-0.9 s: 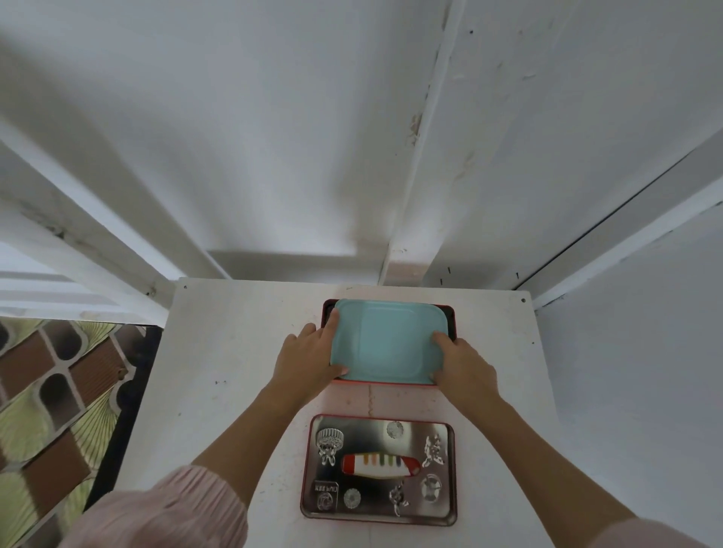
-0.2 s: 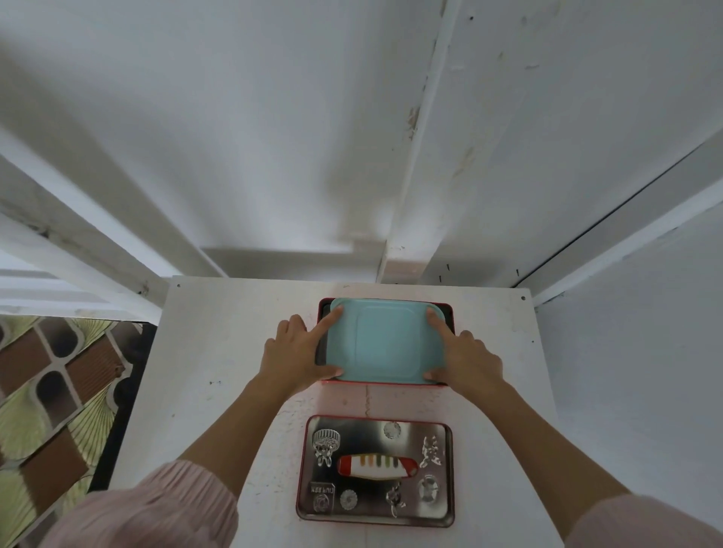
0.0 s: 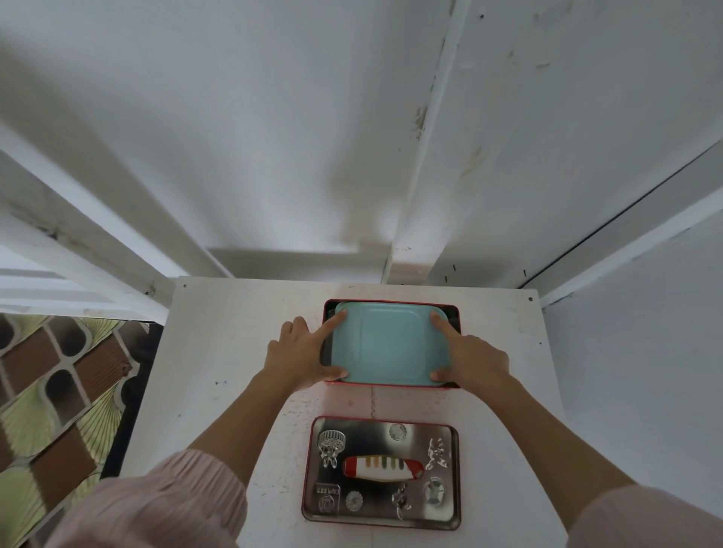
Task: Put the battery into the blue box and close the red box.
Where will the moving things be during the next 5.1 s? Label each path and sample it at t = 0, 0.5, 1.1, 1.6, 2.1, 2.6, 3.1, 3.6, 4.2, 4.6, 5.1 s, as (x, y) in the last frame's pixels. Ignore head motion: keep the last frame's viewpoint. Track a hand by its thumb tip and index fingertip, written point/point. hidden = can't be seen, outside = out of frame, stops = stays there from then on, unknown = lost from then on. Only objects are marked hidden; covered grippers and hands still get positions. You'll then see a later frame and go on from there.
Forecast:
light blue plastic box: (390, 342) (393, 350) (388, 406) (388, 406) (388, 406) (388, 406) (388, 406) (388, 406) hidden hidden hidden
red decorated tin lid: (382, 472) (382, 472) (382, 474) (382, 467) (398, 422) (407, 378) (400, 371) (394, 355) (393, 340) stops
left hand: (346, 365)/(339, 304) (348, 362)/(339, 304) (338, 457)/(325, 414) (315, 488)/(320, 433) (283, 447)/(303, 407) (297, 391)/(302, 370) (320, 367)/(323, 362) (320, 358)/(313, 344) (325, 339)/(318, 329) (324, 309)/(328, 306) (326, 307)/(330, 303)
right hand: (428, 368)/(435, 307) (430, 366)/(436, 305) (435, 478)/(445, 428) (445, 478)/(449, 444) (495, 441)/(475, 395) (499, 380)/(488, 370) (475, 374)/(472, 362) (462, 361)/(464, 358) (458, 341)/(460, 337) (461, 304)/(454, 298) (457, 304)/(448, 305)

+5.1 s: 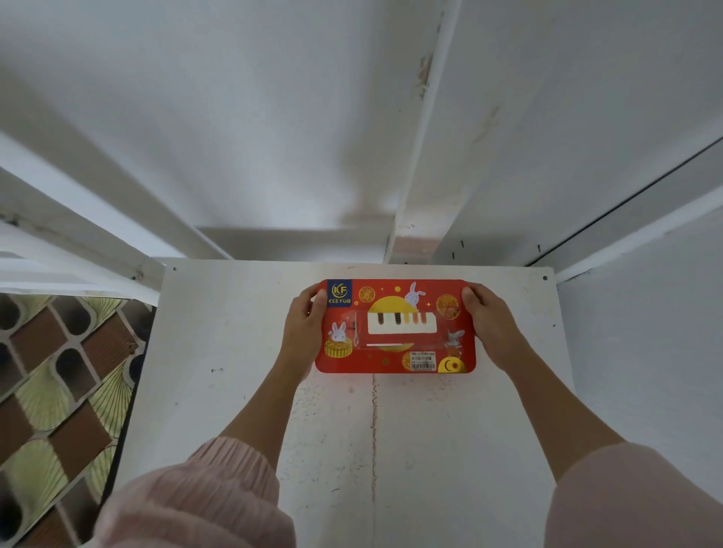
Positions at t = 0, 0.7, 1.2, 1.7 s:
left hand: (323, 290)/(327, 286) (333, 315)/(317, 287) (330, 329)/(313, 295) (317, 337)/(301, 307)
right hand: (465, 286)/(455, 286) (454, 316)/(464, 292) (457, 334)/(469, 308) (465, 331)/(483, 301)

